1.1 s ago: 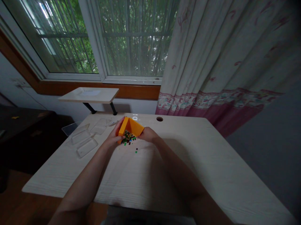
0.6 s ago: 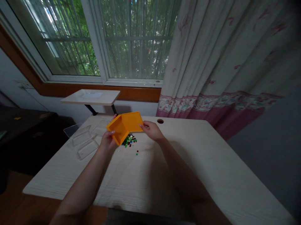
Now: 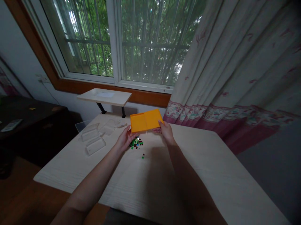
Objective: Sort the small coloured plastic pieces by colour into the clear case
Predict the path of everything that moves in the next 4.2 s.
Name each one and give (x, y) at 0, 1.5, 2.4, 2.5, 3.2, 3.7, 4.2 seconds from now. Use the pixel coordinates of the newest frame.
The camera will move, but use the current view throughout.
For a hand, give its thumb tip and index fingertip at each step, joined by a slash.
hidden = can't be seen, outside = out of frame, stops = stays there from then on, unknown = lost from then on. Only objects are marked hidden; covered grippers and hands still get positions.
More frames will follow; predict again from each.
orange hinged plastic case: (146, 121) (136, 122) stops
right hand: (158, 121)/(157, 122) (149, 124)/(151, 122) (169, 166)/(173, 149) (169, 168)/(172, 152) (169, 170)/(171, 155) unknown

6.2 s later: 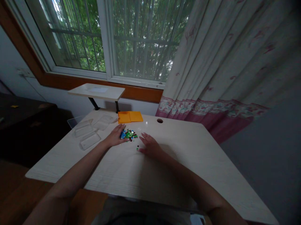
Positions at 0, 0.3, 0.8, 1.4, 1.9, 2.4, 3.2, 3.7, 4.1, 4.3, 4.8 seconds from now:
pile of small coloured plastic pieces: (128, 135) (129, 135) (132, 136) (137, 139) (142, 144) (153, 148) (150, 147) stops
left hand: (128, 140)/(125, 126) (129, 140)/(127, 127) (135, 144)/(136, 131) (141, 144)/(144, 136) (147, 148)/(151, 143) (159, 151)/(162, 149) (141, 134)/(143, 130) (153, 143)/(157, 140) (157, 149)/(161, 145) (142, 141)/(147, 137) (149, 144)/(151, 140)
right hand: (139, 151)/(140, 137) (136, 149)/(139, 135) (145, 144)/(146, 133) (159, 146)/(156, 140) (162, 141)/(159, 140) (172, 137)/(166, 138) (175, 137)/(167, 139) (174, 137)/(167, 139) (169, 140)/(163, 142) (161, 144)/(157, 140) (157, 145)/(154, 136)

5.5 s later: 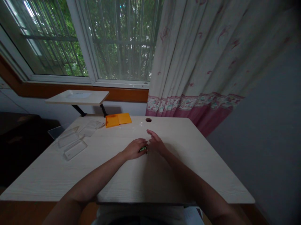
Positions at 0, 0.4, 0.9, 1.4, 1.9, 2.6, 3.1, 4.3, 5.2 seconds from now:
orange hinged plastic case: (118, 120) (118, 120) (118, 119) (117, 119) (125, 122) (155, 127) (159, 128) (164, 129) (164, 129)
clear hinged plastic case: (75, 149) (75, 149) (75, 149) (76, 147) (97, 138) (130, 127) (144, 127) (150, 127) (150, 129)
left hand: (147, 152)/(149, 147) (145, 154)/(147, 147) (109, 148)/(113, 143) (79, 153)/(80, 152) (94, 148)/(96, 148) (134, 136)/(134, 137) (147, 137)/(148, 138) (153, 138)/(155, 136) (89, 137)/(87, 137)
right hand: (149, 140)/(146, 131) (126, 131)/(121, 127) (121, 129)/(117, 124) (120, 130)/(115, 125) (131, 128)/(131, 127) (161, 134)/(161, 132) (169, 134)/(165, 131) (169, 133)/(169, 132) (170, 133)/(169, 133)

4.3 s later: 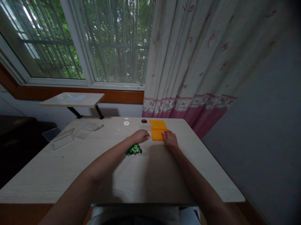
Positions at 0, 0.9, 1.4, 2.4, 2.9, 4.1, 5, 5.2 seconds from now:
clear hinged plastic case: (85, 131) (84, 130) (89, 125) (132, 129) stops
clear hinged plastic case: (63, 140) (63, 140) (63, 140) (63, 140) (63, 140) (69, 135) (119, 129) (120, 128)
left hand: (147, 139)/(150, 137) (84, 138)/(83, 139) (98, 131)/(96, 132) (137, 138)/(136, 139) (139, 138)/(137, 137) (74, 142)/(72, 141) (122, 136)/(124, 138) (123, 138)/(125, 136)
right hand: (163, 133)/(164, 133) (164, 133)/(164, 134) (164, 133)/(164, 135) (164, 133)/(163, 134) (163, 134)/(164, 133) (163, 134)/(164, 133) (159, 137)/(161, 135) (158, 141)/(157, 140)

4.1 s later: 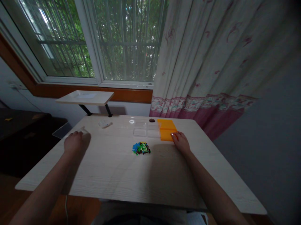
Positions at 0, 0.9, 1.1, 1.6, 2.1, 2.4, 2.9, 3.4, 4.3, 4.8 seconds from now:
clear hinged plastic case: (153, 130) (153, 130) (155, 130) (158, 129) (159, 130) stops
clear hinged plastic case: (140, 129) (140, 129) (142, 129) (144, 128) (146, 130) stops
clear hinged plastic case: (81, 131) (128, 127) (129, 127) (131, 127) (133, 128) (134, 129) (134, 132) stops
small clear plastic box: (105, 124) (105, 124) (105, 124) (105, 124) (105, 124) (105, 124) (107, 123) (123, 128) stops
left hand: (85, 138)/(83, 137) (131, 135)/(132, 136) (132, 137)/(134, 135) (135, 137)/(137, 135) (136, 138)/(139, 137) (134, 136)/(138, 133) (104, 128)/(107, 124) (120, 136)/(124, 132) (126, 139)/(129, 138) (128, 139)/(130, 138)
right hand: (173, 135)/(173, 134) (169, 138)/(170, 136) (167, 142)/(166, 140) (170, 138)/(168, 137) (170, 141)/(167, 137) (170, 141)/(168, 138) (170, 141)/(168, 137) (170, 140)/(168, 137) (170, 142)/(167, 141) (168, 140)/(167, 141)

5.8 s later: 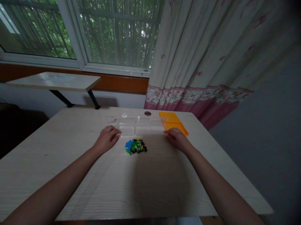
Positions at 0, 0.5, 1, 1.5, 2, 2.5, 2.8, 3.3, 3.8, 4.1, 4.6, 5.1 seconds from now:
left hand: (119, 135)/(121, 133) (118, 136)/(121, 132) (118, 135)/(120, 133) (119, 136)/(119, 129) (134, 152)/(136, 141) (135, 155)/(138, 141) (136, 157)/(137, 139) (137, 158)/(140, 143) (137, 158)/(141, 143) (136, 157)/(140, 141) (134, 156)/(138, 139) (125, 156)/(130, 146)
right hand: (167, 135)/(164, 133) (167, 136)/(168, 136) (167, 137)/(169, 138) (166, 135)/(167, 132) (145, 154)/(138, 143) (146, 154)/(139, 148) (144, 155)/(138, 146) (144, 156)/(139, 142) (144, 154)/(142, 137) (144, 154)/(142, 137) (143, 156)/(140, 139) (142, 160)/(140, 140)

